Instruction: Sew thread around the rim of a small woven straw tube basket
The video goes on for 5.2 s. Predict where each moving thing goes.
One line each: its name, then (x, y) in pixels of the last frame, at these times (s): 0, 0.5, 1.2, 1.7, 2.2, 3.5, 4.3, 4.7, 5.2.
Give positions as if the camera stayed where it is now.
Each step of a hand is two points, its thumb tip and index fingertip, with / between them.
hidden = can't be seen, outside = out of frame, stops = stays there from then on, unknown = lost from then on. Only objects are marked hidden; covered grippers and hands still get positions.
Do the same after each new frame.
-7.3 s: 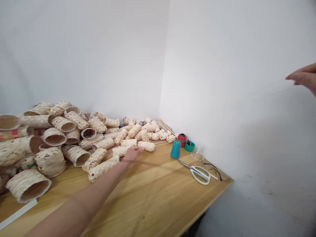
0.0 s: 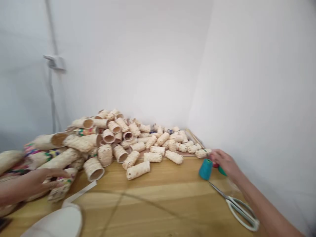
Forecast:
teal thread spool: (206, 169) (206, 169) (205, 168) (214, 168) (216, 165) (220, 165) stops
thin strand of thread: hidden hidden hidden hidden hidden hidden (198, 182) (189, 180) (189, 180)
left hand: (78, 180)/(81, 169) (195, 163)/(198, 160) (190, 154)/(184, 157) (175, 151)/(171, 153) (145, 149)/(146, 150) (160, 167)/(159, 172) (197, 181)/(195, 189) (191, 178)/(190, 183) (191, 177)/(188, 182)
right hand: (209, 153)/(209, 159) (194, 156)/(195, 163) (201, 171)/(205, 159) (211, 169)/(211, 165) (212, 170)/(215, 160) (199, 168)/(197, 171) (200, 180)/(198, 184) (235, 201)/(230, 194) (216, 191)/(210, 178)

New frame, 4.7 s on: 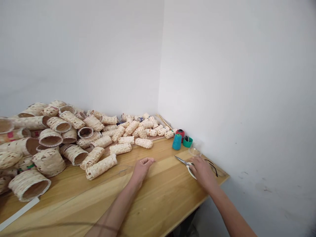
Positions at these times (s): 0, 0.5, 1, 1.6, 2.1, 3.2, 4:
white-handled scissors: (188, 165) (188, 165) (188, 165) (188, 165) (188, 165) (188, 161) (178, 156)
thin strand of thread: (154, 161) (153, 161) (157, 159) (164, 153) (165, 154) (161, 153) (162, 154)
left hand: (155, 159)/(155, 163) (154, 158)/(153, 162) (153, 157)/(153, 162) (164, 153)/(166, 155) (164, 153)/(164, 156) (162, 151)/(161, 155) (161, 153)/(161, 156)
right hand: (190, 164)/(187, 161) (175, 162)/(171, 154) (164, 153)/(163, 157) (167, 153)/(165, 154) (169, 152)/(167, 152) (191, 165)/(187, 159) (176, 156)/(178, 161)

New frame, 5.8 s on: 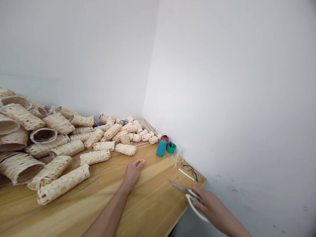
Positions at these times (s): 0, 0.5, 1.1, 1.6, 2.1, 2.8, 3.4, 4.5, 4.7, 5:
white-handled scissors: (192, 197) (182, 180) stops
thin strand of thread: (145, 162) (141, 168) (112, 162) (109, 167) (107, 167) (119, 174) (143, 190) (133, 186) (135, 186) hidden
left hand: (146, 161)/(146, 164) (143, 165)/(141, 171) (105, 160)/(103, 167) (108, 161)/(104, 170) (106, 163)/(105, 172) (116, 165)/(111, 173) unknown
right hand: (194, 204)/(184, 193) (172, 200)/(167, 191) (139, 192)/(146, 199) (123, 182)/(126, 170) (122, 182)/(126, 166) (127, 184)/(127, 191) (146, 183)/(140, 181) (136, 187)/(138, 198) (138, 187)/(142, 188) (144, 191)/(148, 178)

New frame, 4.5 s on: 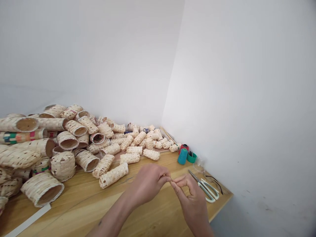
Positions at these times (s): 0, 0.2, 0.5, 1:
left hand: (170, 176)/(168, 186) (171, 177)/(169, 187) (171, 178)/(167, 186) (163, 170)/(159, 178)
right hand: (174, 182)/(176, 190) (175, 183)/(178, 184) (179, 187)/(180, 178) (185, 189)/(183, 181)

